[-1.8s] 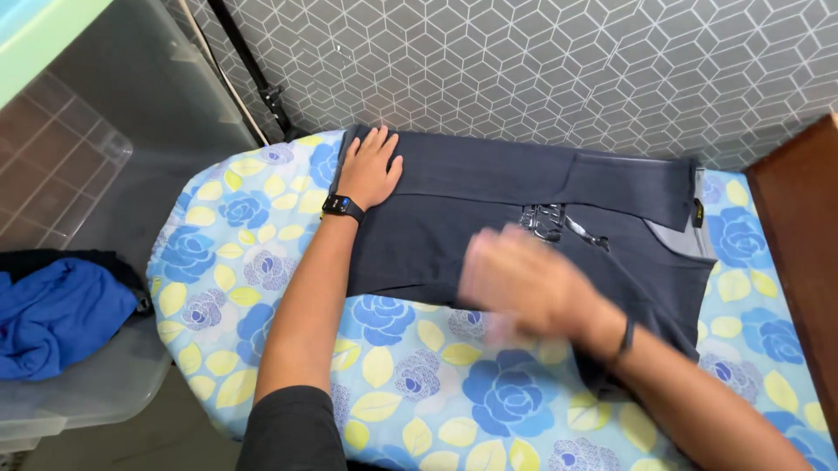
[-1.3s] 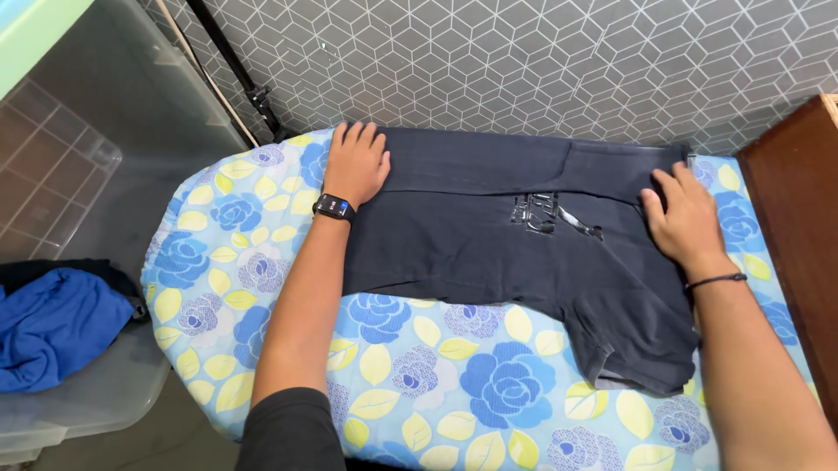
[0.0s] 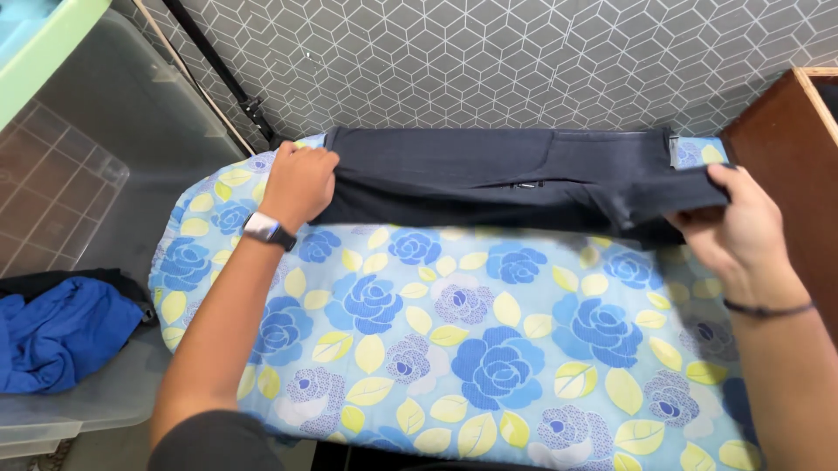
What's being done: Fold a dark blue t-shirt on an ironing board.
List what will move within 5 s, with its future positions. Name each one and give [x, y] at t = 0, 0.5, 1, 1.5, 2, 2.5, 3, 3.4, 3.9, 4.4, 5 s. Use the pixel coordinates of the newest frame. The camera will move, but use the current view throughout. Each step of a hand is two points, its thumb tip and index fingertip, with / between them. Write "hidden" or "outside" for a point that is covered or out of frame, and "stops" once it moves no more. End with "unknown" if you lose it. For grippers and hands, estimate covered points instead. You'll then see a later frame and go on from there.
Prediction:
dark blue t-shirt: [504, 183] [498, 171] [478, 168] [488, 173] stops
left hand: [328, 170]/[330, 170] [344, 136]/[344, 130] [560, 187]/[548, 180] [584, 199]/[592, 164] [579, 197]/[587, 163] [579, 201]/[587, 163] [580, 206]/[585, 165] [582, 204]/[588, 165] [528, 194]/[524, 165] [451, 192]/[459, 162] [317, 147]/[301, 166]
right hand: [720, 168]/[708, 167] [669, 122]/[661, 123] [646, 108]/[641, 111] [658, 135]/[669, 129] [647, 158]/[663, 160] [593, 179]/[597, 164] [593, 158]/[598, 145] [592, 167]/[595, 157] [558, 180]/[563, 158] [545, 183]/[558, 149] [548, 183]/[558, 150]

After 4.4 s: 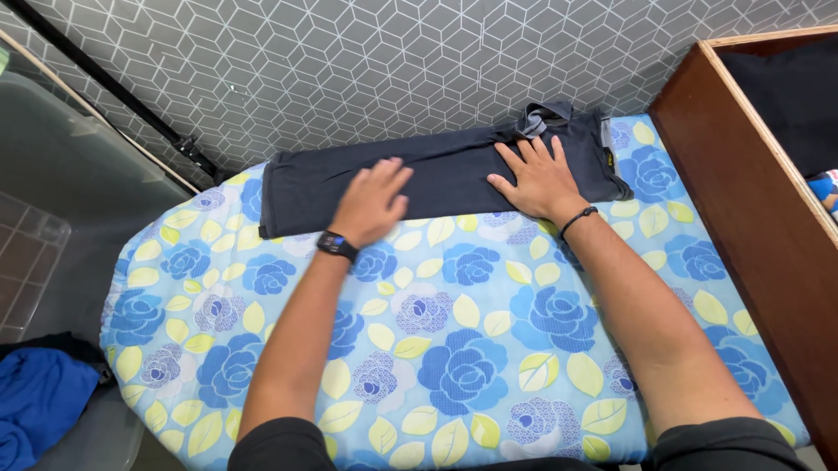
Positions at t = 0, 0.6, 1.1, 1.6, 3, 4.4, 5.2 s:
left hand: [402, 200]/[406, 169] [263, 175]/[252, 196] [260, 195]/[254, 216] [280, 170]/[270, 171] [385, 190]/[365, 158] [349, 185]/[309, 164] [360, 198]/[343, 167]
right hand: [490, 177]/[498, 142] [493, 176]/[498, 143] [493, 179]/[499, 145] [497, 178]/[501, 146] [506, 162]/[525, 134] [383, 189]/[377, 169] [364, 209]/[359, 175]

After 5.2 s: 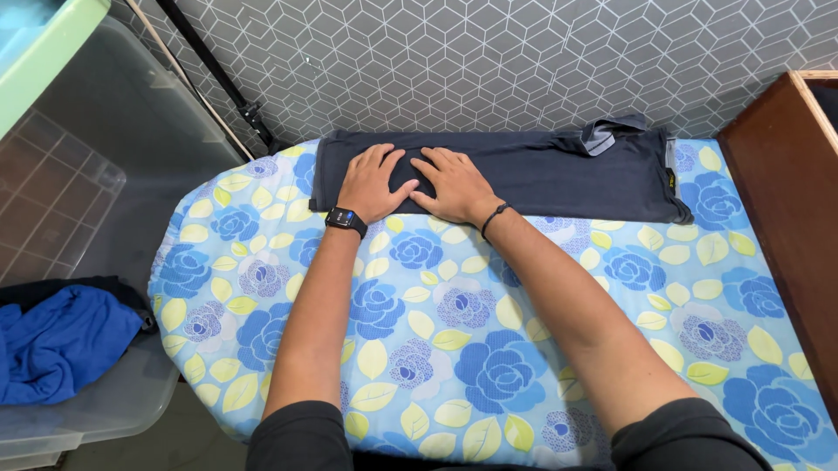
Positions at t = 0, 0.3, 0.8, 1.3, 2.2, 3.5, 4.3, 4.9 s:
left hand: [412, 184]/[400, 151] [416, 185]/[402, 150] [414, 185]/[402, 148] [530, 169]/[536, 158] [554, 179]/[564, 159] [561, 184]/[566, 166] [562, 176]/[562, 167] [557, 174]/[572, 162]
right hand: [415, 195]/[415, 160] [461, 187]/[466, 174] [620, 165]/[625, 145] [578, 181]/[588, 161] [582, 176]/[580, 164] [609, 168]/[619, 150] [636, 161]/[637, 148] [652, 175]/[647, 155]

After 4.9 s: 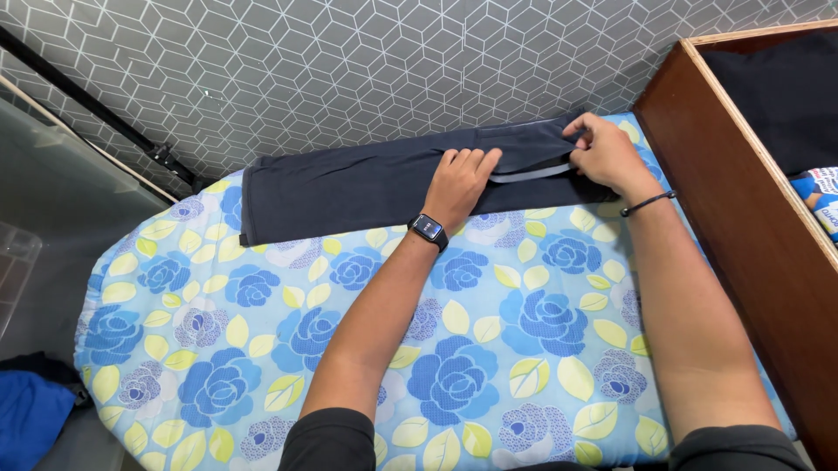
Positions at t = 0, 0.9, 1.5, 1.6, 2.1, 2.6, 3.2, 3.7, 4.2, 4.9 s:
dark blue t-shirt: [419, 179] [423, 181] [424, 189] [424, 189] [424, 189] [424, 189] [427, 189] [438, 191] [447, 192] [477, 173]
left hand: [481, 171]/[493, 158] [473, 181]/[478, 175] [482, 192]/[483, 171] [483, 191]/[485, 171] [402, 172]/[390, 153] [254, 197]/[236, 211] [278, 196]/[269, 198] [311, 184]/[292, 165] [353, 186]/[346, 157] [352, 172]/[348, 183]
right hand: [576, 156]/[568, 137] [552, 140]/[563, 133] [511, 156]/[522, 116] [500, 169]/[506, 139] [488, 145]/[506, 120] [478, 157]/[500, 128] [476, 157]/[494, 120] [341, 184]/[338, 178] [361, 160]/[358, 153] [486, 149]/[464, 126]

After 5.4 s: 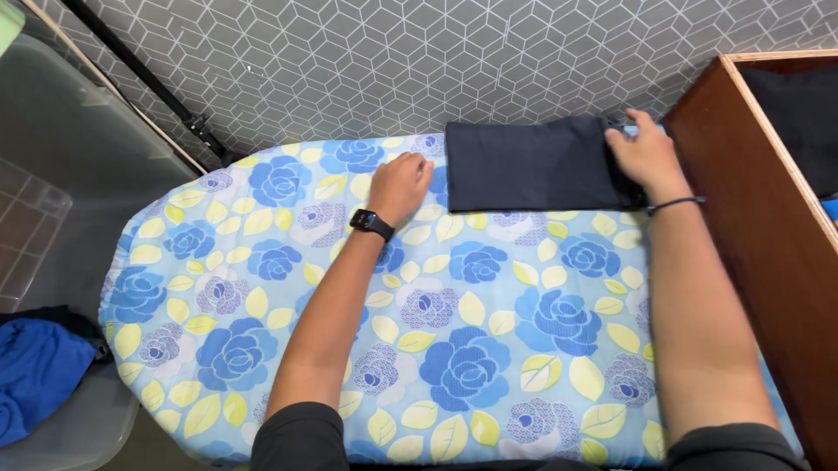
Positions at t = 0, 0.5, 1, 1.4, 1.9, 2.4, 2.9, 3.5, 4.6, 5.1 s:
dark blue t-shirt: [540, 165] [531, 165] [498, 171] [496, 173] [495, 173] [494, 172] [503, 171] stops
left hand: [429, 164]/[421, 172] [458, 152]/[442, 154] [419, 162]/[400, 171] [408, 136]/[405, 143] [409, 136]/[403, 136] [413, 147]/[403, 132] [467, 160]/[463, 143] [495, 194]/[486, 151] [494, 205]/[486, 157] [492, 201]/[484, 153]
right hand: [610, 136]/[630, 108] [601, 138]/[601, 117] [565, 127]/[576, 107] [566, 128]/[576, 111] [567, 128]/[580, 113] [555, 123]/[568, 114] [472, 178]/[466, 152] [508, 147]/[519, 125] [523, 149]/[535, 124] [515, 125]/[495, 116]

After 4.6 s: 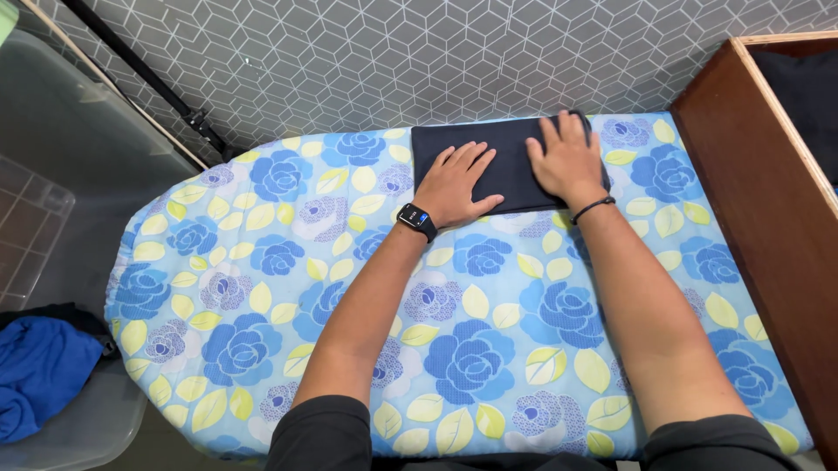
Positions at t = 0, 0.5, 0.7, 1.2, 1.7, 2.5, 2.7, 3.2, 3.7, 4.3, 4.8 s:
left hand: [498, 200]/[490, 151] [496, 196]/[488, 147] [495, 195]/[487, 148] [498, 197]/[487, 148] [498, 197]/[488, 150] [452, 171]/[436, 140] [447, 171]/[434, 139] [444, 171]/[437, 140] [440, 169]/[430, 137] [437, 169]/[428, 139] [427, 166]/[401, 165]
right hand: [528, 143]/[540, 117] [521, 118]/[500, 109] [589, 95]/[557, 93] [546, 112]/[523, 95] [603, 99]/[592, 93] [515, 146]/[532, 119] [492, 163]/[498, 136] [471, 153]/[478, 123] [530, 141]/[544, 116] [545, 94]/[519, 115] [560, 98]/[517, 123]

